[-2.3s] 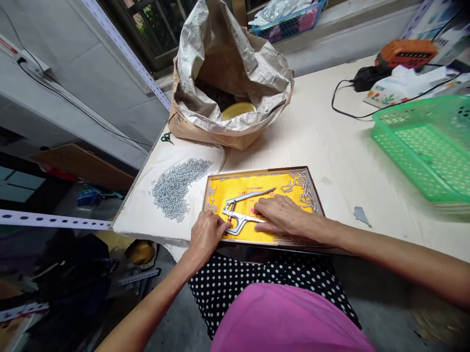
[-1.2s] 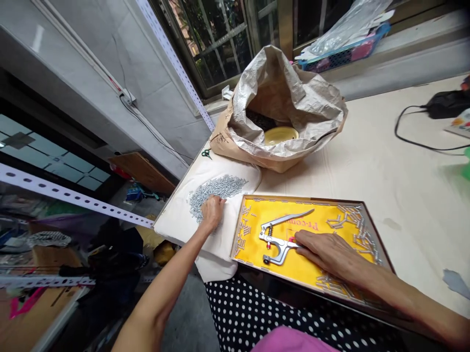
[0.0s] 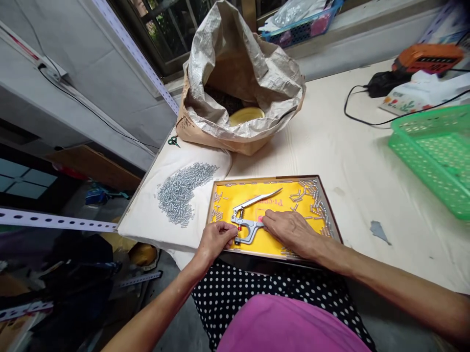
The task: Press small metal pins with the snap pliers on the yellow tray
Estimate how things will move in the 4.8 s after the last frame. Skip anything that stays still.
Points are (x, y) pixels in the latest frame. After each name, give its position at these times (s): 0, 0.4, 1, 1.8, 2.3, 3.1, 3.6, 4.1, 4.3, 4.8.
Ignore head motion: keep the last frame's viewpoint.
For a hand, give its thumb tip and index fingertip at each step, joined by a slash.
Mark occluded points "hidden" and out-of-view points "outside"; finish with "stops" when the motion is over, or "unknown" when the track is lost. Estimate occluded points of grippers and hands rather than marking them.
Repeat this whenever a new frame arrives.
silver snap pliers: (252, 224) (251, 224) (252, 227) (252, 225) (252, 226) (258, 206) (257, 210) (250, 209) (252, 215) (253, 214)
small metal pin: (236, 232) (237, 234) (238, 236) (238, 236) hidden hidden hidden (235, 216) hidden hidden
left hand: (240, 228)/(235, 231) (241, 231)/(237, 235) (241, 237)/(236, 241) (242, 236)/(235, 241) (241, 231)/(238, 229) (263, 207)/(257, 206) (251, 214)/(254, 205) (230, 214)/(229, 221) (241, 220)/(235, 223) (240, 223)/(235, 227)
right hand: (269, 224)/(267, 228) (270, 227)/(265, 228) (272, 230)/(263, 229) (267, 231)/(259, 198) (268, 228)/(264, 207) (266, 203)/(265, 207) (265, 217)/(266, 199) (259, 212)/(262, 212) (260, 213)/(264, 216) (261, 218)/(270, 222)

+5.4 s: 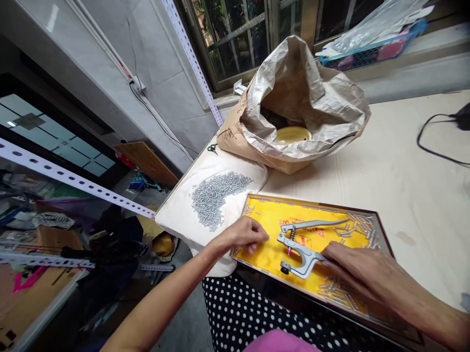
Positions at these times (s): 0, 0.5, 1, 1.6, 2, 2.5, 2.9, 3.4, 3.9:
silver snap pliers: (308, 254) (296, 246) (291, 246) (292, 248) (290, 248) (288, 243) stops
small metal pin: hidden hidden hidden hidden (225, 216) (272, 249) stops
left hand: (268, 239)/(266, 243) (216, 208)/(218, 211) (223, 225)/(222, 225) (222, 219)/(220, 222) (224, 217)/(225, 219) (273, 246)/(271, 251) (274, 247)/(272, 252) stops
right hand: (324, 264)/(332, 271) (308, 254)/(319, 261) (303, 253)/(313, 258) (301, 250)/(306, 254) (301, 248)/(306, 256) (308, 250)/(304, 255) (307, 252)/(303, 254) stops

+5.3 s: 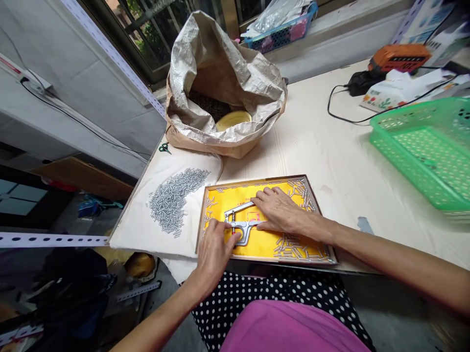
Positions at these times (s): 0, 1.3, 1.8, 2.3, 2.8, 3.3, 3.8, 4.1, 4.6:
silver snap pliers: (246, 225) (243, 225) (241, 223) (241, 224) (243, 197) (260, 196) (247, 223) stops
small metal pin: hidden hidden hidden hidden hidden hidden (220, 226) (231, 231) (233, 231)
left hand: (238, 231)/(235, 227) (219, 203)/(209, 180) (185, 219)/(189, 218) (185, 217)/(187, 223) (216, 231)/(223, 231) (226, 226)/(227, 231) (220, 229)/(222, 227) (232, 229)/(231, 231) (234, 231)/(233, 235)
right hand: (256, 225)/(255, 207) (258, 228)/(252, 205) (251, 227)/(256, 228) (251, 226)/(257, 227) (256, 206)/(261, 211) (271, 210)/(273, 210) (262, 224)/(262, 230) stops

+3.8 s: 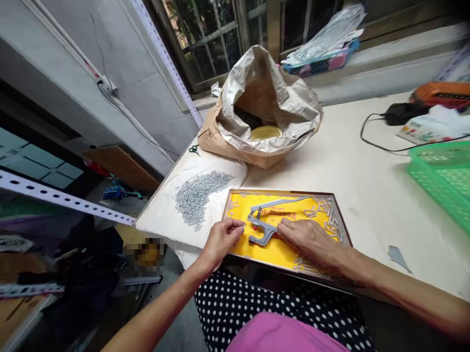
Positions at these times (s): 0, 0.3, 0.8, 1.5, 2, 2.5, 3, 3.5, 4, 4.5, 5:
silver snap pliers: (269, 229) (269, 229) (268, 229) (267, 229) (267, 230) (269, 230) (266, 231) (276, 228) (272, 229) (264, 226) (281, 219)
small metal pin: (244, 226) (253, 233) (254, 234) (253, 235) (253, 238) (254, 239) (253, 239) hidden hidden hidden hidden
left hand: (244, 228)/(245, 227) (255, 230)/(252, 233) (255, 234)/(254, 238) (258, 239)/(251, 240) (256, 240)/(251, 241) (260, 240)/(251, 242) (258, 240)/(251, 244) (279, 231)/(281, 215) (273, 225)/(270, 209) (251, 232)/(243, 240) (238, 216)/(237, 216)
right hand: (285, 232)/(283, 238) (287, 233)/(282, 238) (284, 234)/(281, 238) (281, 233)/(279, 236) (282, 234)/(280, 236) (277, 241)/(274, 210) (280, 236)/(280, 212) (278, 230)/(281, 218) (276, 231)/(276, 219) (275, 227)/(278, 231) (296, 223)/(295, 226)

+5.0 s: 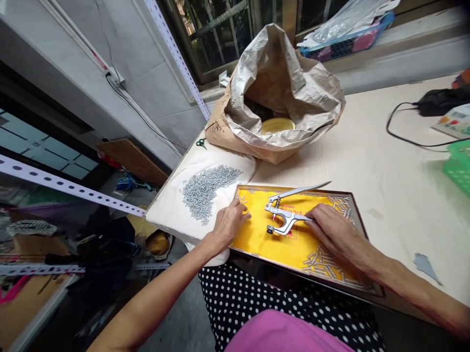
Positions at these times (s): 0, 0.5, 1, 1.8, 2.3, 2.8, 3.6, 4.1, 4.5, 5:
silver snap pliers: (290, 217) (278, 227) (278, 227) (278, 225) (278, 229) (278, 230) (278, 230) (277, 229) (283, 227) (286, 227)
small metal pin: hidden hidden hidden (242, 214) (264, 234) (262, 235) (262, 238) (261, 237) hidden hidden
left hand: (245, 212)/(244, 212) (217, 194)/(214, 194) (214, 193)/(217, 194) (244, 215)/(242, 216) (268, 232)/(262, 234) (262, 234)/(261, 239) (263, 237)/(260, 240) (264, 233)/(257, 239) (287, 235)/(289, 210) (289, 233)/(285, 228)
right hand: (307, 222)/(306, 226) (291, 229)/(295, 233) (290, 229)/(292, 231) (289, 231)/(292, 231) (294, 232)/(292, 237) (294, 235)/(290, 238) (287, 237)/(284, 214) (289, 233)/(285, 209) (293, 234)/(290, 211) (298, 230)/(293, 232)

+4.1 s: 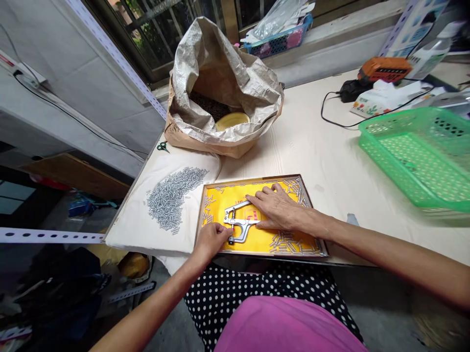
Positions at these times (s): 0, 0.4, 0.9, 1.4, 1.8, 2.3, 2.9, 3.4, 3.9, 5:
small metal pin: hidden hidden hidden hidden hidden hidden hidden (209, 203) (236, 225) (234, 223)
left hand: (234, 230)/(229, 237) (255, 226)/(254, 202) (256, 223)/(253, 219) (226, 219)/(221, 228) (237, 232)/(228, 236) (200, 199)/(201, 200) (185, 200)/(189, 204) (207, 206)/(208, 208) (235, 221)/(236, 226) (232, 220)/(233, 227)
right hand: (256, 223)/(249, 201) (259, 224)/(255, 203) (263, 219)/(260, 221) (256, 227)/(257, 222) (256, 218)/(258, 223) (262, 216)/(262, 222) (256, 220)/(254, 218) (268, 190)/(257, 179) (257, 217)/(260, 216) (264, 217)/(259, 220)

